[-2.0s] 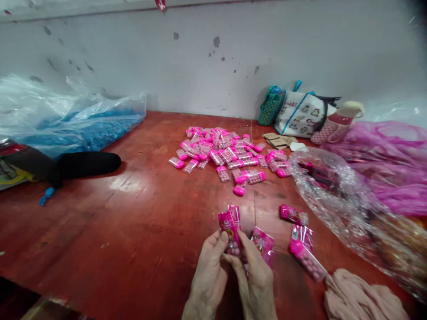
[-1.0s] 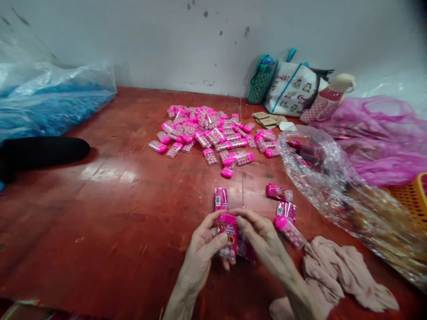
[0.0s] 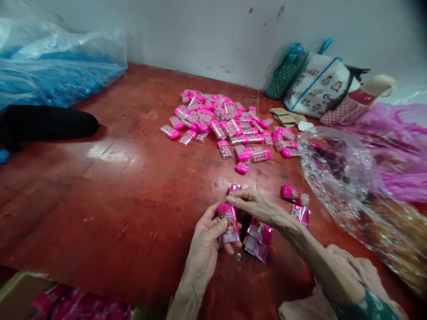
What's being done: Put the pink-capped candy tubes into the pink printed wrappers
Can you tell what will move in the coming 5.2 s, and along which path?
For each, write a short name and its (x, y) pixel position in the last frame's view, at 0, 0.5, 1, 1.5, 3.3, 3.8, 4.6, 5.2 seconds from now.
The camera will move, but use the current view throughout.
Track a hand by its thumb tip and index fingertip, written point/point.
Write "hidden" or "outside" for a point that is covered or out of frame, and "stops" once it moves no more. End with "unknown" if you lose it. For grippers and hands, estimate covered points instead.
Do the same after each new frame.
candy tube in pink printed wrapper: (229, 223) (173, 213) (154, 212) (147, 200) (248, 238) (242, 232) (268, 244) (277, 238)
pink-capped clear candy tube: (303, 236) (303, 236) (303, 236) (303, 236) (303, 236) (302, 229) (306, 251) (306, 251)
left hand: (229, 218)/(229, 205) (174, 202)/(172, 197) (153, 200)/(155, 198) (148, 191)/(144, 190) (241, 223)/(235, 212) (238, 220)/(228, 207) (245, 229)/(249, 220) (318, 290)/(322, 300)
right hand: (229, 198)/(233, 212) (185, 250)/(184, 234) (183, 232)/(187, 206) unknown

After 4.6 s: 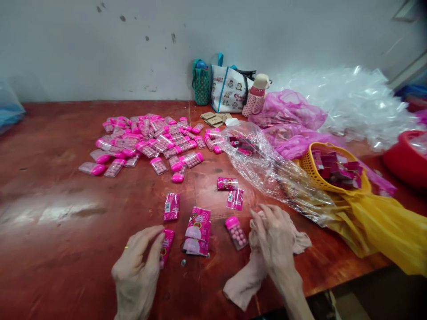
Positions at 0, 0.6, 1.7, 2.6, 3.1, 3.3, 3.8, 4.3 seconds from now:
candy tube in pink printed wrapper: (165, 248) (170, 239) stops
candy tube in pink printed wrapper: (228, 184) (228, 184) (231, 183) (233, 204) (183, 264) (178, 261) (182, 259) (182, 259)
left hand: (167, 239)/(169, 230) (254, 256)/(257, 263) (231, 190)/(231, 186) (235, 204)/(232, 196) (184, 257)/(182, 240) (175, 257)/(172, 242) (237, 270)/(239, 258) (244, 265)/(239, 278)

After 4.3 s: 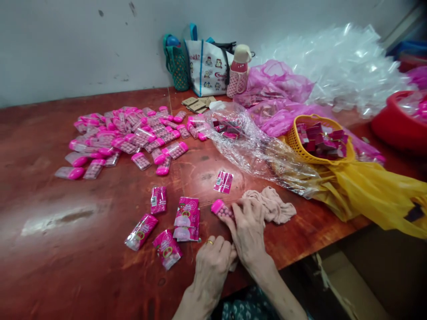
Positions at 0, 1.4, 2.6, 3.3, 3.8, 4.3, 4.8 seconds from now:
pink-capped clear candy tube: (223, 212) (134, 239) (172, 218) (176, 219) (185, 218) (184, 227) (188, 233)
pink printed wrapper sleeve: (187, 212) (187, 212) (195, 205) (205, 206) (212, 216) (213, 218) (206, 216)
left hand: (232, 246)/(229, 258) (134, 230)/(140, 225) (175, 214)/(177, 212) (179, 212)/(181, 211) (190, 209)/(182, 196) (186, 214)/(184, 203) (197, 212)/(197, 215)

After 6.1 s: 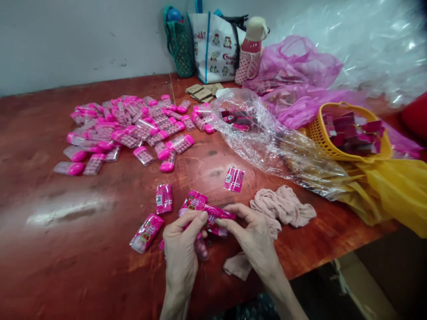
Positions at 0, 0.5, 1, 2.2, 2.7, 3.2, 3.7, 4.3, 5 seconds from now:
pink-capped clear candy tube: (200, 244) (199, 243) (196, 248) (219, 240) (225, 225) (224, 226) (226, 224) (222, 220) (210, 220)
pink printed wrapper sleeve: (218, 220) (210, 223) (211, 222) (176, 212) (188, 214) (192, 217) (197, 216) (198, 202) (190, 201)
left hand: (205, 214)/(205, 218) (197, 214)/(195, 219) (201, 221)/(196, 222) (168, 215)/(162, 215) (184, 215)/(182, 213) (185, 211)/(186, 205) (191, 216)/(193, 207) (205, 212)/(190, 197) (203, 215)/(193, 205)
right hand: (220, 218)/(219, 216) (219, 213)/(221, 222) (226, 213)/(223, 230) (209, 254)/(215, 234) (223, 233)/(229, 218) (224, 239)/(224, 214) (226, 234)/(225, 211) (222, 228)/(224, 209) (216, 231)/(218, 215)

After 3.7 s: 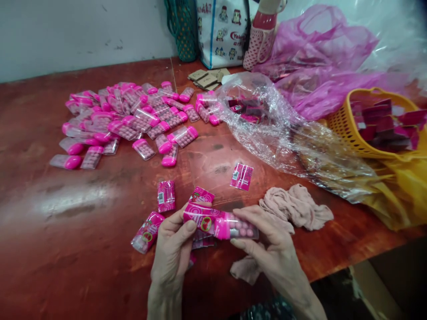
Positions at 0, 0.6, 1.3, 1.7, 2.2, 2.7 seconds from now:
pink-capped clear candy tube: (235, 228) (230, 224) (217, 223) (214, 225) stops
pink printed wrapper sleeve: (202, 219) (204, 203) (194, 201) (196, 203) stops
left hand: (196, 219)/(198, 208) (212, 214)/(194, 197) (210, 218)/(198, 206) (206, 220)/(211, 215) (213, 221)/(214, 225) (213, 220)/(216, 220)
right hand: (235, 238)/(234, 214) (231, 232)/(233, 212) (223, 236)/(225, 217) (219, 236)/(217, 225) (218, 237)/(219, 224) (213, 239)/(213, 226)

